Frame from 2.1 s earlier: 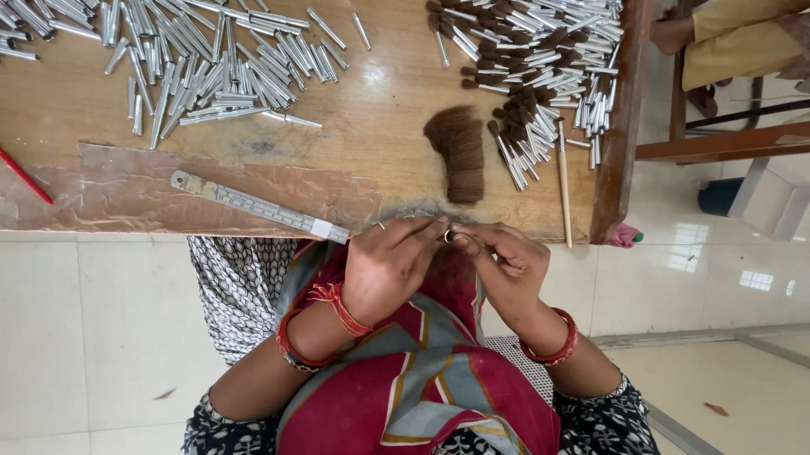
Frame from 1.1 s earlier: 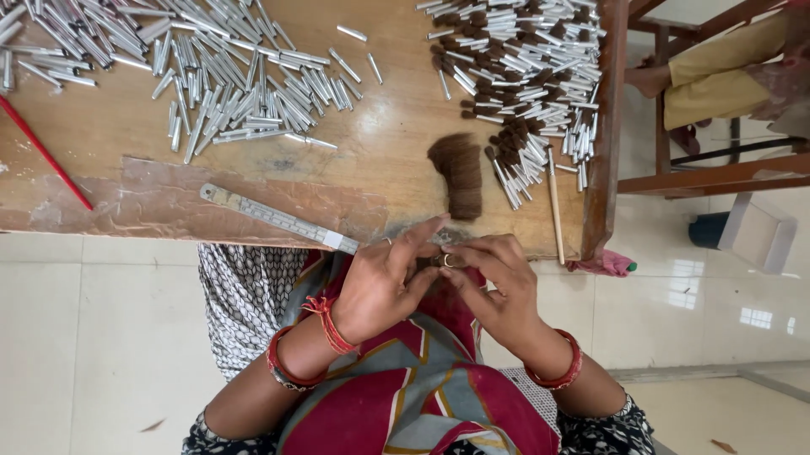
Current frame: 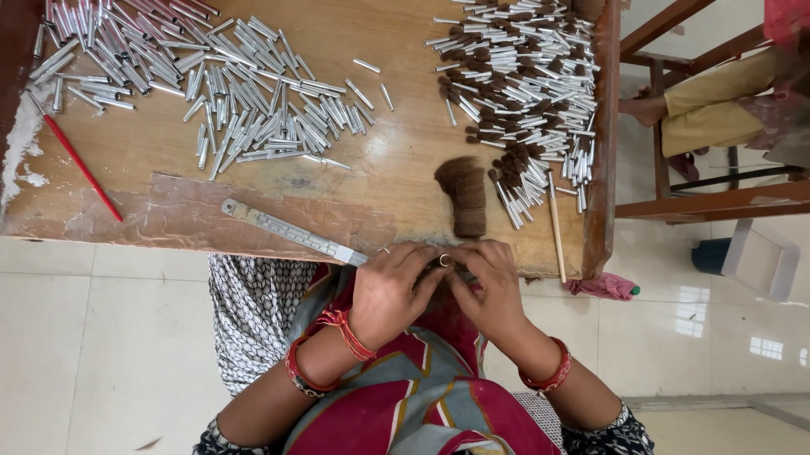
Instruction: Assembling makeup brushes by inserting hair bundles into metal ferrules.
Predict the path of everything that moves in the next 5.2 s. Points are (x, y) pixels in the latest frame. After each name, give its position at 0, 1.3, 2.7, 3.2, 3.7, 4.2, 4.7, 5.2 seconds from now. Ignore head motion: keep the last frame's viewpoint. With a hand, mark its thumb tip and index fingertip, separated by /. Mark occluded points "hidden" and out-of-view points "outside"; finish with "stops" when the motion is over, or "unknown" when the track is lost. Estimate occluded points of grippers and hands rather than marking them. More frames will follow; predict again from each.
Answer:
small brown hair tuft: (449, 262) (453, 279) (443, 298) (451, 294) (453, 292) (452, 288) (454, 296) (453, 287)
left hand: (440, 271)/(435, 252) (438, 278)/(450, 283) (437, 302)/(440, 302) (396, 271)/(397, 267) (333, 166)/(337, 156) (429, 275)/(429, 271) (435, 285)/(433, 282) (429, 278)/(427, 274)
right hand: (453, 274)/(449, 250) (467, 282)/(463, 277) (452, 311)/(448, 291) (474, 301)/(461, 285) (470, 297)/(463, 284) (469, 298)/(469, 288) (460, 300)/(462, 289) (459, 293)/(456, 276)

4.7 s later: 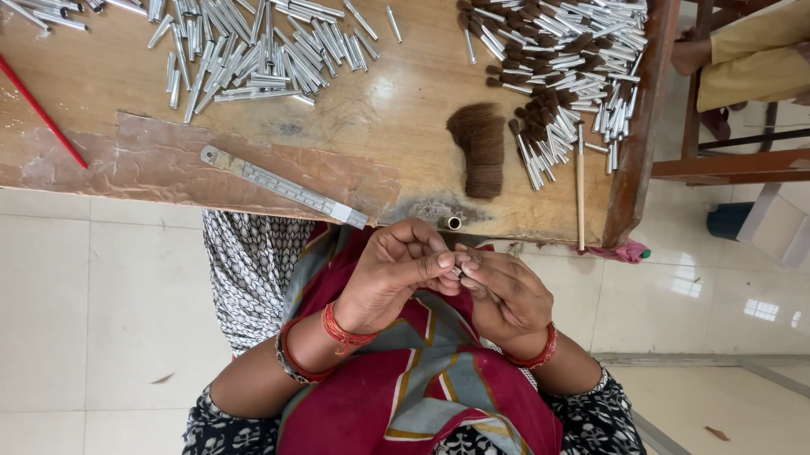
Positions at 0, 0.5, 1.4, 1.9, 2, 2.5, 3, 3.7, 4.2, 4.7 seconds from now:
silver metal ferrule: (456, 269) (451, 254) (449, 257) (456, 263) (455, 261) (457, 257) (460, 247) (420, 210) (432, 219) (428, 203)
small brown hair tuft: (461, 269) (460, 259) (465, 263) (470, 268) (472, 267) (472, 260) (481, 258) hidden hidden hidden
thin wooden stick: (581, 188) (581, 188) (581, 188) (581, 188) (581, 188) (581, 188) (581, 188) (524, 250) (495, 267) (548, 233)
left hand: (440, 256)/(438, 252) (433, 247)/(432, 242) (438, 257)/(434, 242) (442, 259)/(441, 252) (438, 258)/(437, 247) (438, 257)/(434, 248) (453, 256)/(455, 242) (413, 210)/(416, 201) (427, 225)/(424, 211) (426, 216)/(427, 198)
right hand: (467, 273)/(470, 262) (466, 265)/(464, 248) (472, 282)/(475, 255) (475, 277)/(471, 254) (470, 280)/(482, 251) (462, 284)/(485, 246) (478, 259)/(491, 237) (517, 247)/(513, 233) (481, 262)/(473, 240) (548, 240)/(539, 199)

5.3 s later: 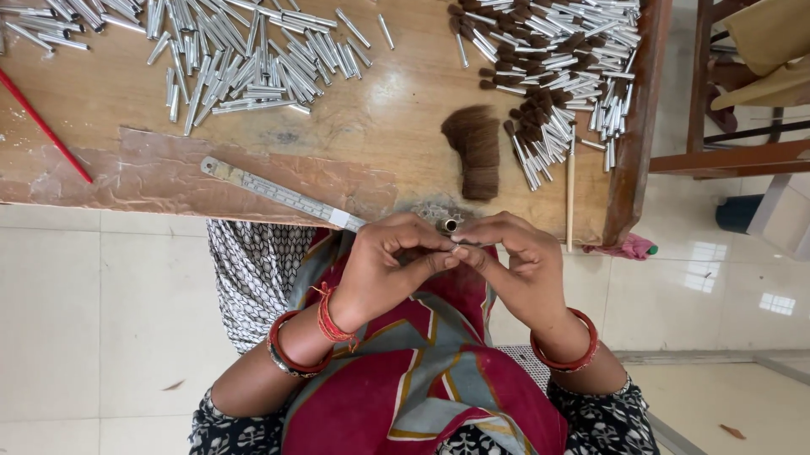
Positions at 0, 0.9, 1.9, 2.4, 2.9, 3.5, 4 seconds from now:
silver metal ferrule: (453, 246) (450, 248) (384, 238) (380, 235) (387, 251) (419, 259) hidden
left hand: (454, 260)/(451, 247) (447, 271)/(444, 252) (331, 244)/(328, 216) (325, 245)/(332, 219) (370, 259)/(341, 232) (421, 277)/(417, 265) (456, 197)/(451, 167)
right hand: (463, 255)/(463, 240) (458, 257)/(461, 245) (400, 252)/(390, 236) (395, 249)/(384, 235) (396, 260)/(392, 241) (433, 258)/(429, 249) (552, 171)/(552, 165)

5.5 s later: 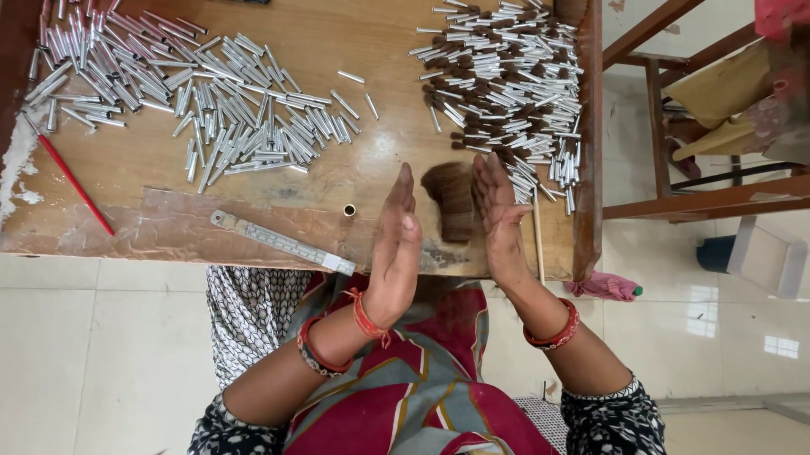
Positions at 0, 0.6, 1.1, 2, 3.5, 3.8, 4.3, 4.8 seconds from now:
large stack of brown hair: (452, 201) (451, 208) (448, 196) (451, 218) (452, 201) stops
left hand: (417, 222)/(409, 172) (408, 197)/(400, 160) (418, 191)/(409, 156) (429, 198)/(421, 160) (451, 260)/(455, 224) (448, 249)/(452, 225) (444, 245)/(447, 223) (435, 241)/(432, 205)
right hand: (529, 205)/(493, 154) (527, 199)/(483, 151) (439, 213)/(453, 143) (515, 204)/(486, 162) (464, 256)/(459, 236) (462, 249)/(463, 234) (478, 245)/(481, 230) (472, 281)/(473, 265)

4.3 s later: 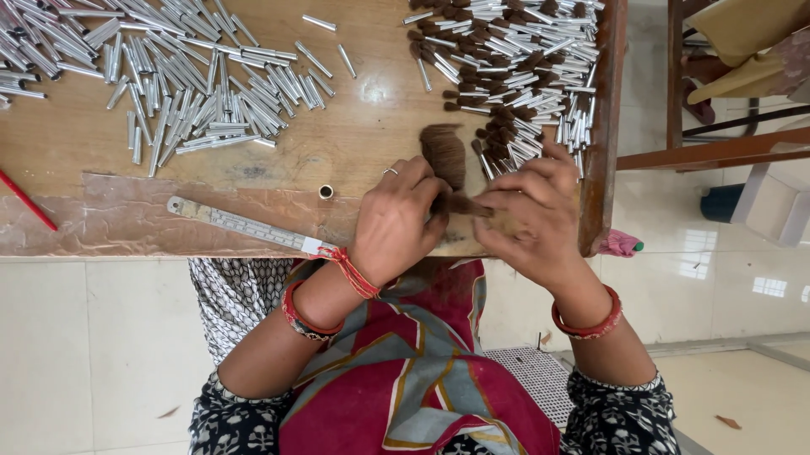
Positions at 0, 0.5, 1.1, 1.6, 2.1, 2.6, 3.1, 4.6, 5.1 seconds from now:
large stack of brown hair: (444, 159) (441, 170) (441, 170) (440, 185) (441, 182) (443, 185) (447, 177) (439, 168) (439, 168)
small brown hair tuft: hidden hidden hidden hidden hidden hidden (451, 237) (444, 244) (442, 265)
left hand: (438, 217)/(441, 194) (427, 218)/(422, 178) (422, 265)/(407, 179) (415, 232)/(405, 155) (450, 201)/(457, 135) (439, 209)/(465, 123) (443, 219)/(468, 123) (425, 223)/(421, 160) (430, 277)/(432, 266)
right hand: (476, 218)/(480, 201) (470, 256)/(471, 241) (519, 258)/(496, 166) (532, 270)/(509, 160) (476, 268)/(450, 251) (482, 256)/(455, 237) (461, 243)/(456, 235) (463, 262)/(452, 237) (450, 274)/(449, 268)

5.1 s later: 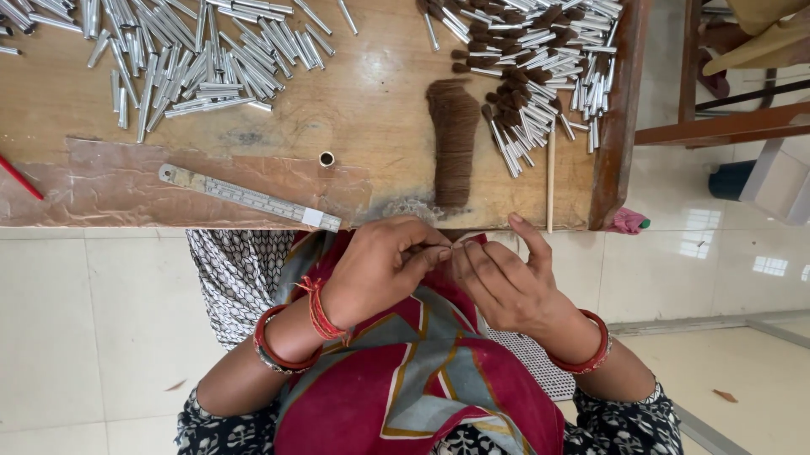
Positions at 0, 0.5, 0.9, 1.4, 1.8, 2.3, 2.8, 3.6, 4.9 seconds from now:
small brass cup mold: (327, 159) (327, 159) (327, 159) (391, 200) (428, 242) (424, 247) (426, 248) (428, 228) (428, 224)
small brown hair tuft: (452, 245) (453, 260) (468, 266) (449, 238) (442, 240) (440, 247) (441, 247) (435, 229) (434, 224)
left hand: (440, 256)/(442, 246) (449, 264)/(448, 264) (398, 257)/(396, 253) (383, 209)/(386, 183) (418, 252)/(416, 232) (417, 259)/(415, 231) (415, 261)/(412, 217) (426, 251)/(411, 224) (416, 236)/(416, 216)
right hand: (460, 255)/(460, 248) (457, 273)/(460, 253) (476, 261)/(477, 254) (462, 241)/(464, 230) (450, 246)/(449, 232) (434, 269)/(445, 228) (435, 266)/(450, 215) (439, 235)/(433, 214) (431, 235)/(429, 211)

